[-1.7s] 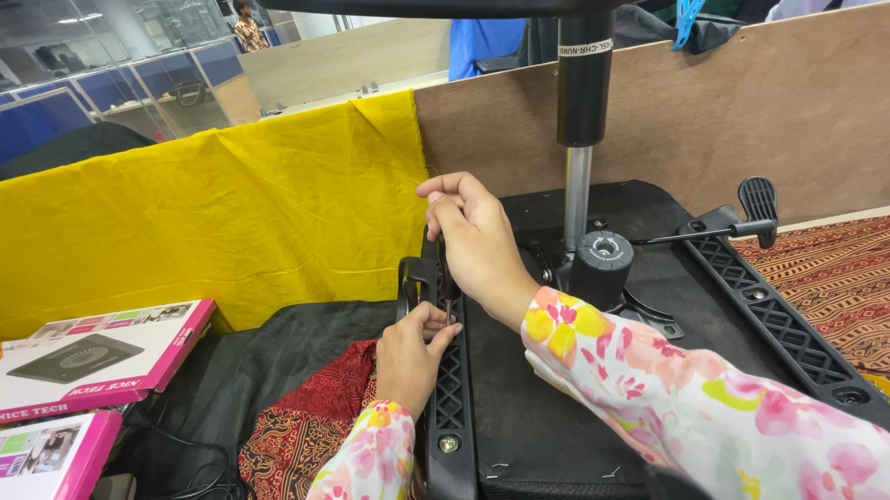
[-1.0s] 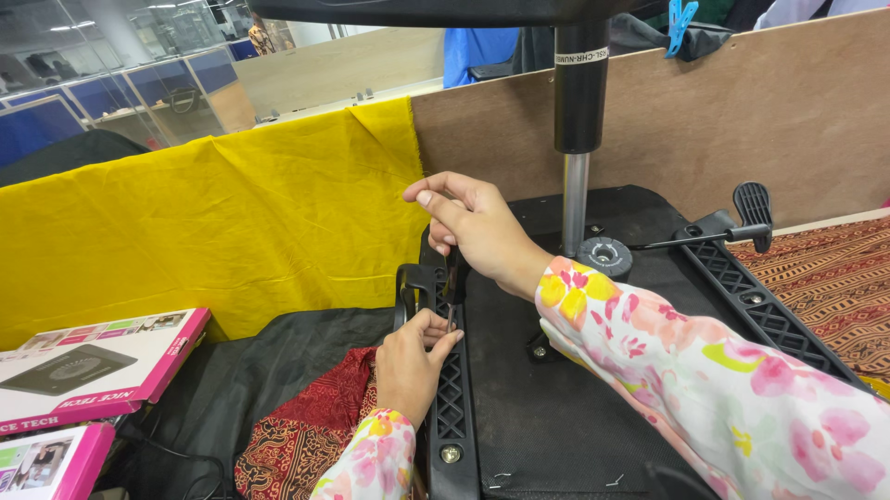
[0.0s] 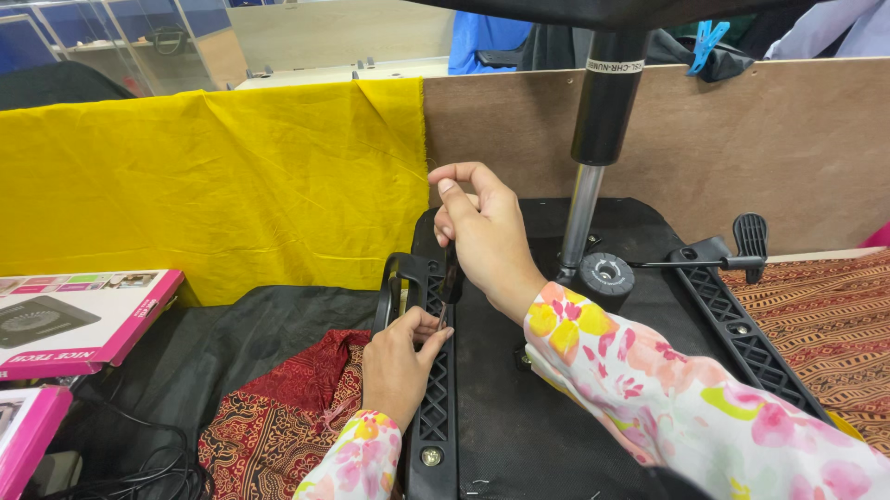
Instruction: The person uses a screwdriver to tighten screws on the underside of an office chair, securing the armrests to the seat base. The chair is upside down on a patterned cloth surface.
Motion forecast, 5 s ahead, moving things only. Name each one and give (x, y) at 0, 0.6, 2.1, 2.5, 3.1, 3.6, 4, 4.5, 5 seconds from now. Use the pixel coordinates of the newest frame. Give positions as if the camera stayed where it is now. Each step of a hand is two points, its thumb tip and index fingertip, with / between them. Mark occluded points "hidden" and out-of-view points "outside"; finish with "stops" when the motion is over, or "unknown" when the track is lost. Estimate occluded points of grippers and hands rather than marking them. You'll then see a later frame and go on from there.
left hand: (448, 330)/(433, 331) (444, 331)/(430, 332) (439, 329)/(427, 332) (441, 329)/(428, 333) (440, 331)/(426, 334) (441, 331)/(426, 328) (442, 317)/(437, 312) stops
right hand: (442, 184)/(432, 183) (445, 189)/(433, 189) (424, 182)/(427, 190) (429, 188)/(427, 195) (436, 166)/(425, 199) (435, 168)/(433, 209) (439, 183)/(429, 212) (422, 176)/(416, 199) (414, 187)/(413, 199)

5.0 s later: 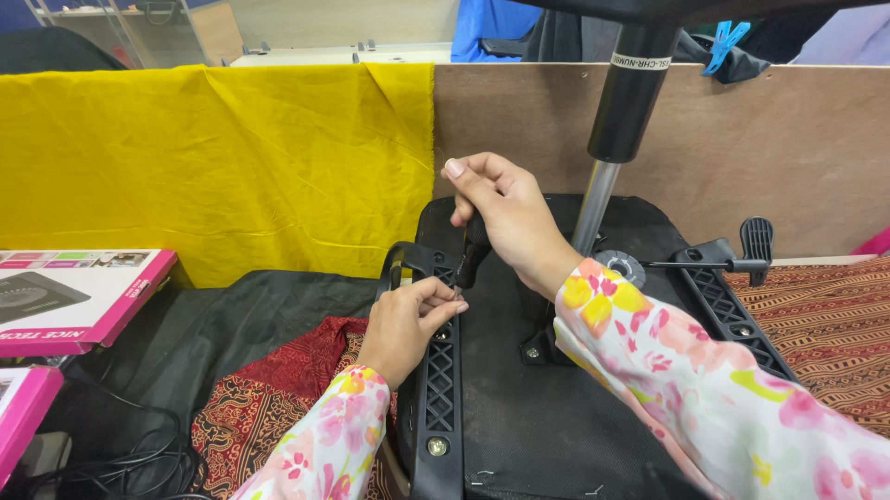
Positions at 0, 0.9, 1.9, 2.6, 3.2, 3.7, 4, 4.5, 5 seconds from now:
black-handled screwdriver: (474, 247) (467, 265) (465, 254) (462, 257) (458, 257) (454, 266) (453, 271) (448, 245) (433, 263)
left hand: (464, 305)/(455, 301) (458, 347)/(444, 342) stops
right hand: (452, 169)/(447, 181) (453, 176)/(458, 217) (459, 173)/(462, 188) (444, 162)/(436, 174) (436, 173)/(426, 190) (423, 187)/(418, 185) (416, 176)/(412, 178) (398, 178)/(382, 187) (392, 191)/(422, 197)

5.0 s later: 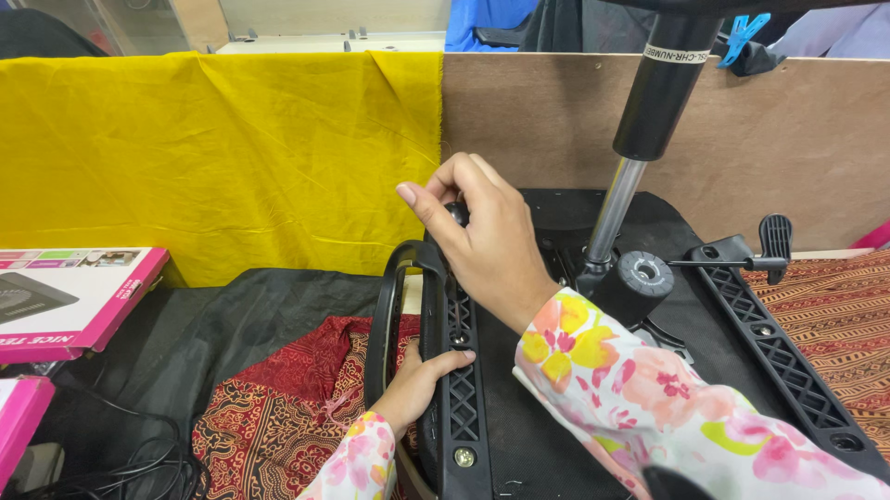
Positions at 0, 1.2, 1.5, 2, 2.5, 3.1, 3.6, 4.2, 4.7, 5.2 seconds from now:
black-handled screwdriver: (455, 271) (475, 260) (460, 269) (476, 254) (468, 256) (469, 264) (475, 263) (473, 274) (484, 268) (468, 278)
left hand: (465, 354)/(447, 345) (466, 356)/(451, 348) (463, 355)/(452, 350) (464, 355)/(448, 350) (463, 356)/(446, 348) (465, 353)/(454, 350) (465, 353)/(448, 345) (469, 352)/(458, 349) stops
right hand: (412, 196)/(441, 201) (435, 163)/(444, 182) (433, 187)/(435, 182) (479, 172)/(464, 171) (453, 173)/(436, 177) (453, 157)/(453, 189) (456, 143)/(472, 191) (447, 180)/(460, 186) (464, 161)/(465, 193) (443, 183)/(454, 203)

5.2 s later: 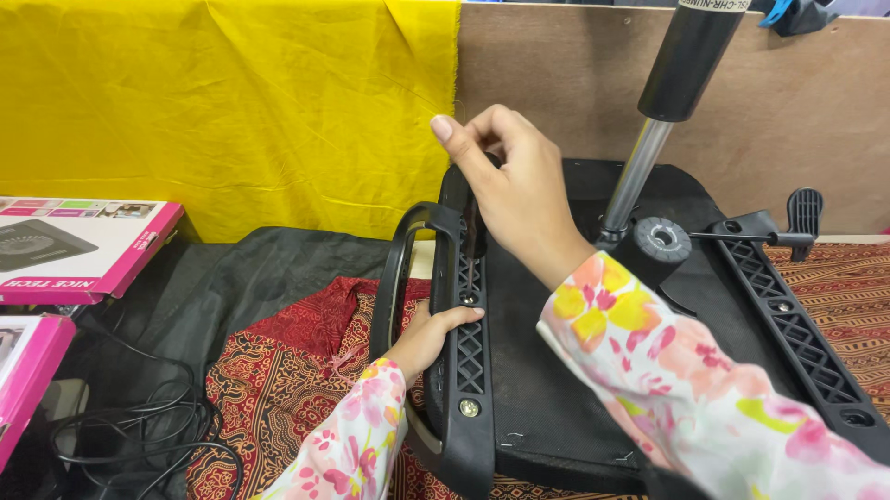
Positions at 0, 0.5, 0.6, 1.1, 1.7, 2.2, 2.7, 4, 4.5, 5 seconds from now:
black-handled screwdriver: (476, 232) (500, 226) (504, 223) (501, 232) (476, 237) (495, 228) (500, 222) (515, 214) (491, 219) (469, 211)
right hand: (454, 130)/(466, 154) (514, 94)/(517, 125) (512, 90)/(515, 121) (506, 130)/(508, 142) (441, 140)/(465, 183) (491, 136)/(497, 143) (508, 101)/(502, 111) (530, 105)/(527, 144) (477, 120)/(502, 156) (439, 137)/(455, 156)

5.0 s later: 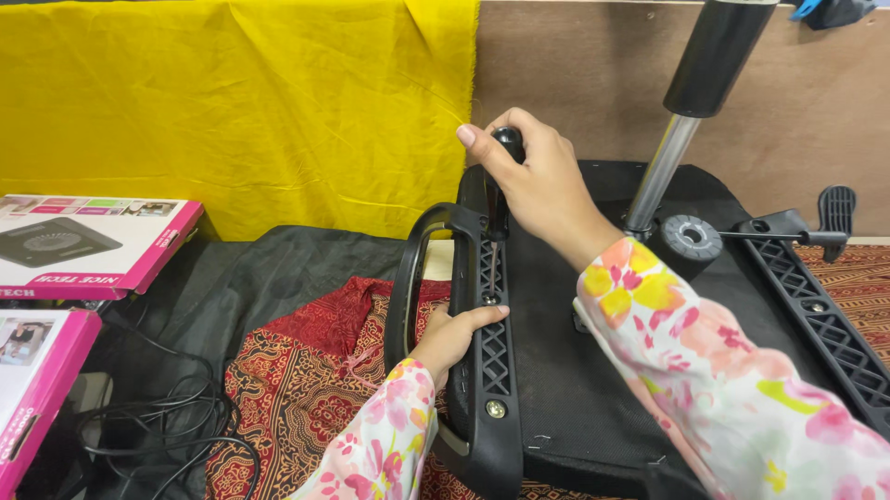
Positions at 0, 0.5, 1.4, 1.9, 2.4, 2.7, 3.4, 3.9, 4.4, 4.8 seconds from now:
black-handled screwdriver: (498, 211) (525, 219) (521, 221) (524, 215) (524, 217) (537, 222) (520, 218) (532, 219) (536, 218) (543, 216)
left hand: (503, 311)/(496, 311) (503, 313)/(497, 312) (501, 309)/(485, 311) (501, 312)/(491, 312) (501, 312)/(491, 314) (500, 313)/(494, 313) (499, 319)/(494, 316) (499, 314)/(501, 329) stops
right hand: (468, 135)/(483, 154) (536, 96)/(529, 149) (512, 98)/(511, 141) (523, 87)/(543, 154) (505, 129)/(512, 166) (528, 127)/(547, 162) (498, 159)/(529, 166) (529, 134)/(529, 150) (549, 97)/(553, 151) (560, 96)/(573, 153)

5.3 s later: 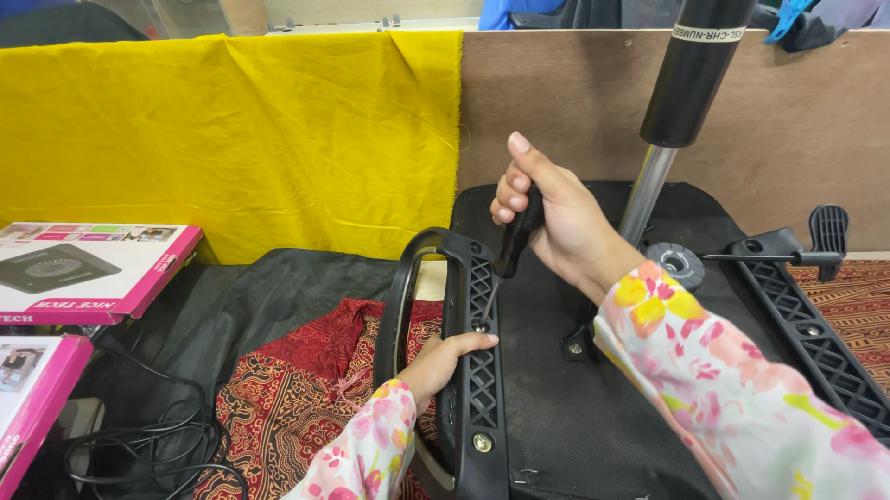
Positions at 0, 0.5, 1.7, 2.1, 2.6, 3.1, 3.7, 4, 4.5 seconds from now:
black-handled screwdriver: (513, 242) (509, 255) (503, 256) (546, 296) (554, 301) (581, 350) (589, 373) (590, 397) (541, 424)
black loop armrest: (467, 354) (468, 355) (458, 353) (479, 368) (474, 364) (480, 380) (477, 382) (469, 372) (459, 373)
small metal screw: (481, 328) (476, 331) (478, 338) (494, 357) (488, 352) (493, 365) (490, 360) (483, 353) hidden
left hand: (487, 340)/(488, 355) (488, 339)/(486, 340) (486, 350)/(485, 353) (497, 371)/(496, 374) (493, 366)/(496, 379) (498, 378)/(479, 373) (492, 383)/(490, 352) (481, 372)/(477, 339) (468, 360)/(471, 330)
right hand: (521, 134)/(526, 184) (499, 169)/(507, 185) (475, 164)/(517, 211) (521, 215)/(550, 259) (534, 222)/(551, 268) (563, 257)/(572, 304) (585, 278)/(584, 330) (592, 267)/(582, 299) (485, 338)/(486, 339)

